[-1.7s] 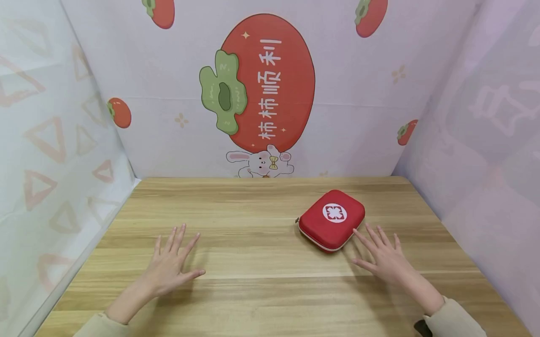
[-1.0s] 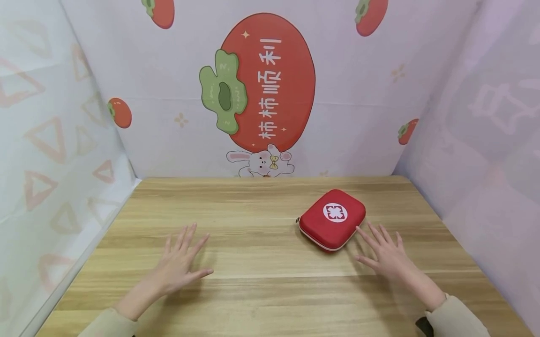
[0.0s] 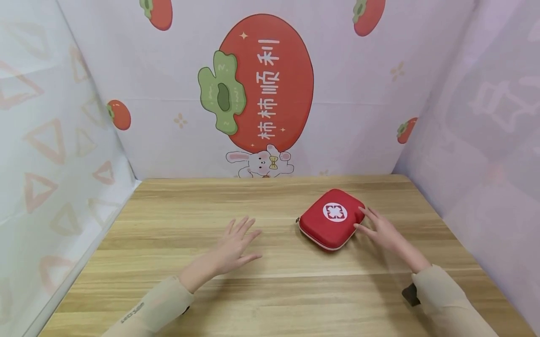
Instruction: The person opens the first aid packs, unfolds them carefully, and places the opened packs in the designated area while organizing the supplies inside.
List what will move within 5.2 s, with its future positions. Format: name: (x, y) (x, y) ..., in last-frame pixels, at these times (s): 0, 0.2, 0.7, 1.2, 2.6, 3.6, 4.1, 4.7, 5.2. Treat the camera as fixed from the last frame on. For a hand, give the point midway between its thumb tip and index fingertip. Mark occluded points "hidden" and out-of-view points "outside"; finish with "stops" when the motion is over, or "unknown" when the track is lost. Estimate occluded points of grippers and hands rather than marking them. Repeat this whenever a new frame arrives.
red zippered first aid case: (332, 219) (332, 219) (332, 220) (332, 219) (311, 240) (286, 256) stops
left hand: (261, 244) (274, 245) (303, 247) (314, 243) (293, 269) (261, 278) (253, 266) (245, 253) (247, 252)
right hand: (359, 218) (361, 213) (360, 208) (360, 207) (340, 227) (319, 249) (314, 249) (299, 263) (297, 267)

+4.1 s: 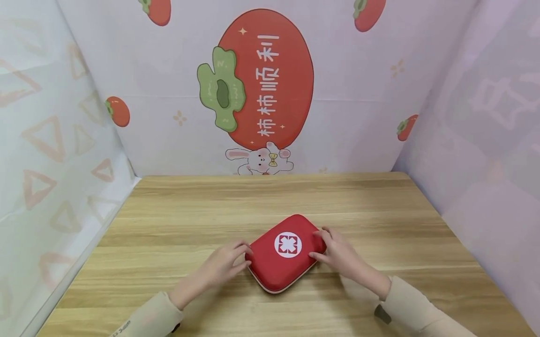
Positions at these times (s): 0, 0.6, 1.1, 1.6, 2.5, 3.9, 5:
red zippered first aid case: (285, 253) (285, 254) (285, 253) (285, 254) (282, 249) (276, 235) (270, 244)
left hand: (252, 263) (244, 250) (246, 249) (244, 250) (235, 255) (240, 262) (230, 230)
right hand: (313, 246) (298, 260) (296, 265) (297, 265) (291, 261) (280, 249) (281, 269)

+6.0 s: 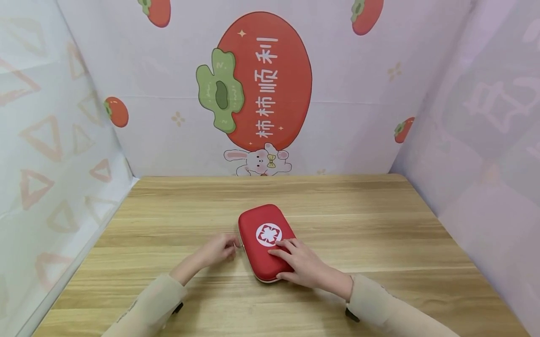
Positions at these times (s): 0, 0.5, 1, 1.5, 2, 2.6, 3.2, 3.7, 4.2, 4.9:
red zippered first aid case: (269, 243) (269, 243) (268, 242) (268, 242) (275, 241) (283, 244) stops
left hand: (235, 252) (240, 268) (245, 281) (246, 280) (234, 260) (238, 244) (237, 242) (234, 251) (245, 274) (258, 288)

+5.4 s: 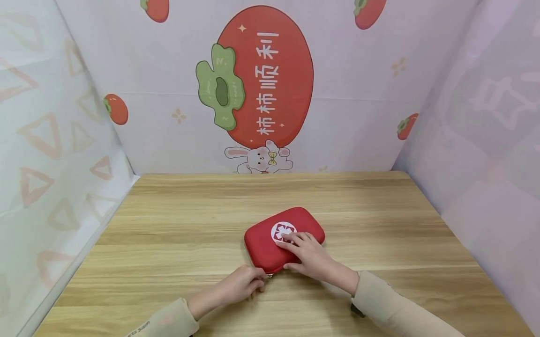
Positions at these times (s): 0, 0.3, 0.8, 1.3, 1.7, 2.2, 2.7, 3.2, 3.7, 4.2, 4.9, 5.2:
red zippered first aid case: (284, 241) (284, 240) (283, 241) (283, 241) (284, 241) (282, 242) (276, 244) (273, 247) (270, 247) (270, 247) (271, 244) (271, 243)
left hand: (265, 286) (261, 282) (253, 250) (250, 229) (254, 230) (257, 235) (255, 244) (253, 254) (251, 258) (249, 257) (250, 242) (257, 238)
right hand: (280, 258) (284, 257) (298, 248) (316, 242) (318, 246) (313, 244) (300, 238) (292, 236) (287, 232) (285, 233) (286, 245) (283, 249)

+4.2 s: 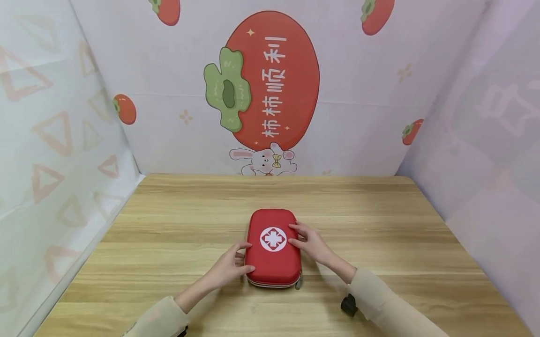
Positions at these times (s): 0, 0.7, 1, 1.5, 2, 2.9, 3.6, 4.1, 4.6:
red zippered first aid case: (273, 248) (275, 245) (275, 244) (277, 244) (280, 245) (286, 245) (291, 246) (296, 247) (294, 249)
left hand: (253, 258) (254, 243) (261, 239) (272, 234) (284, 233) (270, 240) (247, 248) (246, 254) (240, 257)
right hand: (289, 235) (289, 246) (287, 250) (285, 255) (288, 254) (312, 252) (331, 251) (343, 249) (347, 252)

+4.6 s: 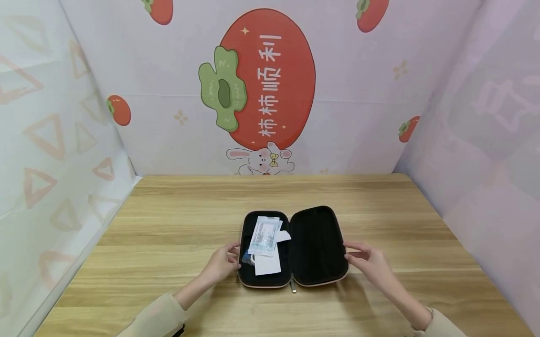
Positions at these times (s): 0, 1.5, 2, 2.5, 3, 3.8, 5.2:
red zippered first aid case: (292, 249) (275, 258) stops
left hand: (238, 258) (218, 268) stops
right hand: (345, 251) (330, 261) (313, 249) (291, 248) (266, 249) (250, 254) (258, 237)

